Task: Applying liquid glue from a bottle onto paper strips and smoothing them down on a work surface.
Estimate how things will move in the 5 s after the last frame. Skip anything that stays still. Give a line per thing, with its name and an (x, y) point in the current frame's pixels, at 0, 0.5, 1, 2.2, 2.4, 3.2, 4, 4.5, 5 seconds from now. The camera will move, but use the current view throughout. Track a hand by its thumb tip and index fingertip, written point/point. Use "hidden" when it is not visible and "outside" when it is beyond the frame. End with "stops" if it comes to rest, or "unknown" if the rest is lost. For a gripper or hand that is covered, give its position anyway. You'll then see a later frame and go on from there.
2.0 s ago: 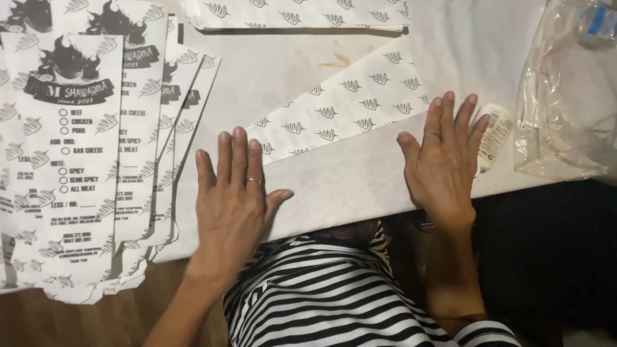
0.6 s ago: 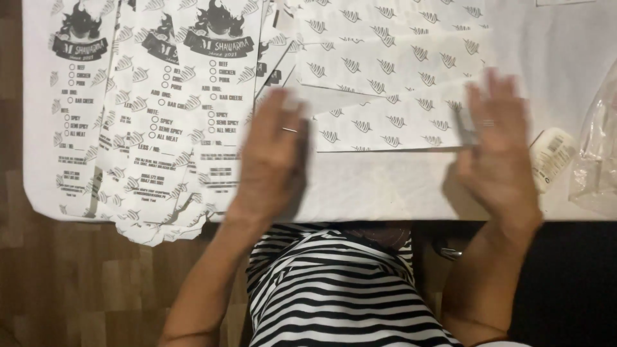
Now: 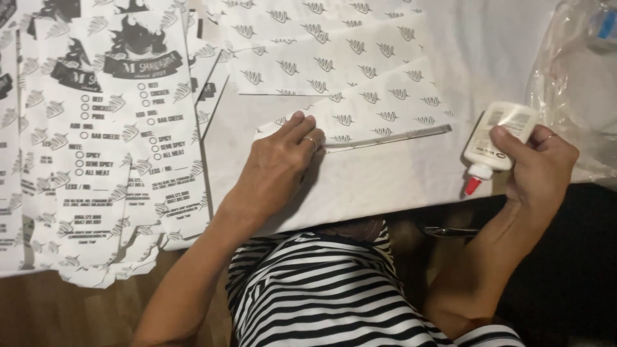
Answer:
white glue bottle with red tip: (496, 143) (437, 125) (514, 125) (488, 125) (497, 138) stops
left hand: (319, 145)/(317, 142) (311, 128)/(302, 127) (304, 124)/(299, 121) (316, 144)/(317, 134) (321, 146)/(322, 145) (319, 151)/(322, 152) (319, 160)/(286, 133) (381, 196)/(368, 126) (378, 199)/(368, 127)
right hand: (493, 132)/(507, 125) (433, 129)/(460, 118) (513, 123)/(544, 124) (501, 116)/(530, 108) (509, 124)/(525, 100) (419, 130)/(417, 128) (401, 156)/(426, 124) (398, 135)/(395, 110) (396, 95)/(427, 55)

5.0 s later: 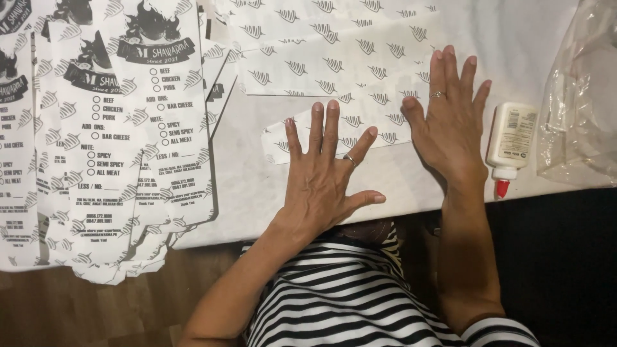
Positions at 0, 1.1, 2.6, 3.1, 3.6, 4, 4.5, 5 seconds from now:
white glue bottle with red tip: (510, 143) (510, 143) (492, 116) (503, 108) (340, 153) (367, 143) (491, 138) (499, 139)
printed shawarma paper sleeve: (364, 118) (171, 130) (174, 139) stops
printed shawarma paper sleeve: (335, 64) (335, 64) (362, 107) (361, 102) (344, 109) (351, 106) (346, 114) (346, 114)
left hand: (387, 200)/(378, 127) (198, 138)/(178, 135) (300, 131)/(303, 133) (315, 109)/(304, 118) (313, 96)/(302, 106) (323, 101)/(308, 117) (333, 140)/(324, 115) (336, 148)/(326, 115)
right hand: (407, 95)/(440, 53) (431, 111)/(430, 90) (480, 113)/(513, 104) (495, 104)/(528, 112) (348, 155)/(374, 137) (394, 135)/(400, 131) (504, 126)/(531, 100) (387, 149)/(409, 98)

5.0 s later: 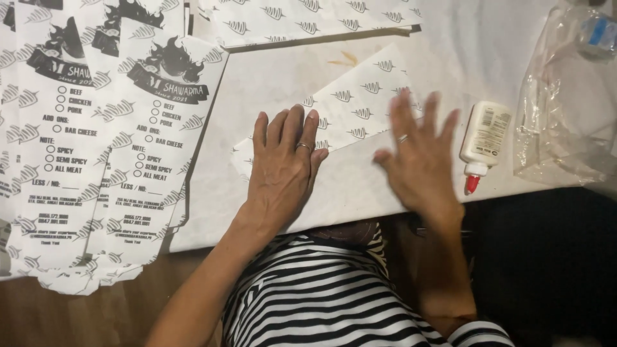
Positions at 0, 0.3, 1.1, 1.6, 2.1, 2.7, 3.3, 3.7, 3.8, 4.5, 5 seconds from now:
white glue bottle with red tip: (484, 140) (484, 140) (484, 140) (484, 140) (484, 140) (484, 140) (484, 140) (484, 140) (489, 134) (490, 146) (520, 133)
printed shawarma paper sleeve: (154, 135) (154, 135) (154, 135) (154, 135) (154, 135) (139, 139) (122, 140) (109, 134) stops
printed shawarma paper sleeve: (333, 114) (339, 123) (334, 145) (341, 144) (334, 195) hidden hidden hidden hidden hidden hidden
printed shawarma paper sleeve: hidden hidden hidden hidden hidden hidden (360, 51) (352, 122) (352, 120) (363, 124) (364, 119)
stack of patterned paper sleeves: (313, 18) (313, 18) (313, 18) (313, 18) (302, 9) (334, 15) (352, 28) stops
left hand: (323, 149)/(313, 114) (324, 162)/(319, 122) (329, 189)/(274, 116) (340, 219)/(316, 137) (289, 228)/(306, 189) (175, 157)/(120, 135) (201, 123)/(169, 105) (330, 166)/(321, 136) (325, 162)/(319, 134) (308, 139)/(300, 144) (301, 135)/(299, 138)
right hand: (373, 150)/(395, 99) (353, 170)/(379, 108) (375, 139)/(409, 83) (377, 121)/(406, 87) (317, 59)/outside (357, 63)/outside (377, 60)/(363, 53) (416, 136)/(421, 133) (468, 137)/(501, 123) (471, 152)/(505, 139) (495, 136)/(533, 142)

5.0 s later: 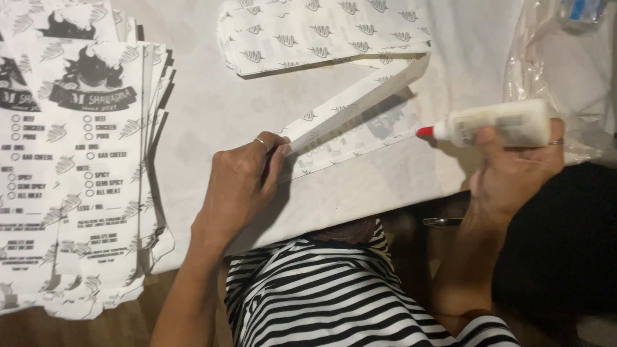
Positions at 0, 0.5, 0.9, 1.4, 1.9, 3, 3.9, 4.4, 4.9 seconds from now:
white glue bottle with red tip: (492, 125) (463, 127) (340, 162) (391, 134) (451, 132) stops
printed shawarma paper sleeve: (342, 123) (335, 121) (326, 114) (337, 125) (332, 133) stops
left hand: (281, 146)/(280, 149) (277, 141)/(277, 148) (262, 129)/(268, 136) (295, 167)/(293, 162) (298, 172)/(296, 167) (271, 185)/(285, 176) (309, 171)/(294, 181) (333, 196)/(266, 142) (372, 225)/(337, 138)
right hand: (478, 125)/(516, 128) (455, 128)/(491, 130) (346, 162)/(379, 145) (406, 135)/(428, 120) (444, 127)/(451, 120) (328, 197)/(325, 164) (352, 129)/(366, 73) (350, 133)/(367, 73) (376, 71)/(345, 32)

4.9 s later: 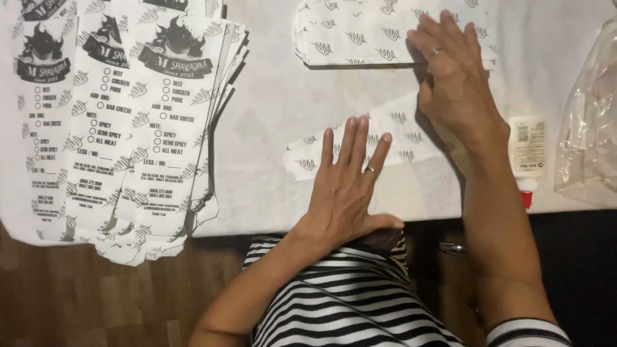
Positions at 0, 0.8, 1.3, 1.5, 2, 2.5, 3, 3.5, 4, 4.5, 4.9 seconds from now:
white glue bottle with red tip: (527, 152) (527, 152) (551, 151) (570, 154) (499, 155) (578, 155) (506, 148) (361, 161) (548, 154) (536, 151) (536, 151)
printed shawarma paper sleeve: (384, 133) (166, 124) (195, 125) stops
printed shawarma paper sleeve: (390, 40) (394, 131) (394, 131) (396, 125) (397, 131) (405, 127) (400, 120) (396, 110) (398, 128) (390, 132) (390, 132)
left hand: (404, 228)/(388, 136) (146, 113)/(120, 94) (359, 161)/(357, 148) (350, 156)/(345, 161) (352, 148)/(337, 152) (346, 132)/(334, 139) (345, 126)/(332, 137) (332, 118)/(329, 129) (354, 160)/(353, 163) (357, 177)/(361, 160) (319, 178)/(320, 170)
right hand: (436, 78)/(414, 35) (495, 150)/(521, 128) (539, 159)/(557, 150) (563, 161)/(582, 148) (487, 166)/(519, 155) (566, 155)/(601, 164) (502, 152)/(532, 154) (357, 172)/(385, 152) (558, 139)/(559, 140) (414, 171)/(419, 146) (415, 169)/(416, 147)

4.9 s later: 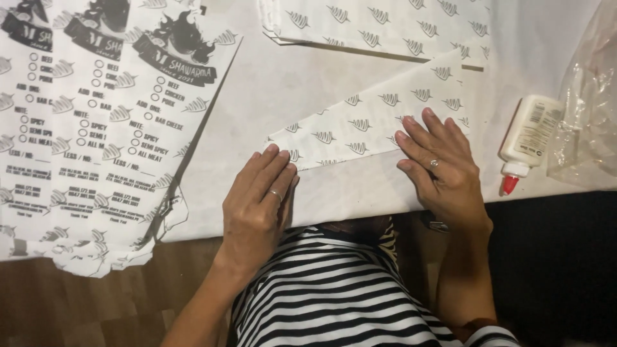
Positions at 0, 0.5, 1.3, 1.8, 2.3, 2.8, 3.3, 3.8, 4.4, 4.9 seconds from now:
printed shawarma paper sleeve: (371, 120) (371, 120) (371, 120) (371, 120) (371, 120) (371, 120) (368, 134) (371, 136) (114, 81) (150, 115)
printed shawarma paper sleeve: hidden hidden hidden hidden hidden hidden (406, 17) (406, 17) (386, 70) (368, 107)
left hand: (295, 176)/(295, 168) (294, 169)/(294, 169) (293, 175)/(317, 163) (295, 175)/(317, 167) (348, 132)/(340, 98) (276, 163)/(265, 130) (325, 160)/(325, 121) (371, 221)/(356, 150) (99, 124)/(50, 105) (316, 147)/(318, 120)
right hand: (400, 160)/(401, 137) (402, 158)/(400, 138) (381, 182)/(382, 149) (359, 140)/(362, 117) (374, 155)/(384, 81) (359, 159)/(391, 71) (402, 115)/(436, 58) (411, 141)/(440, 84) (411, 84)/(401, 61) (512, 139)/(559, 122)

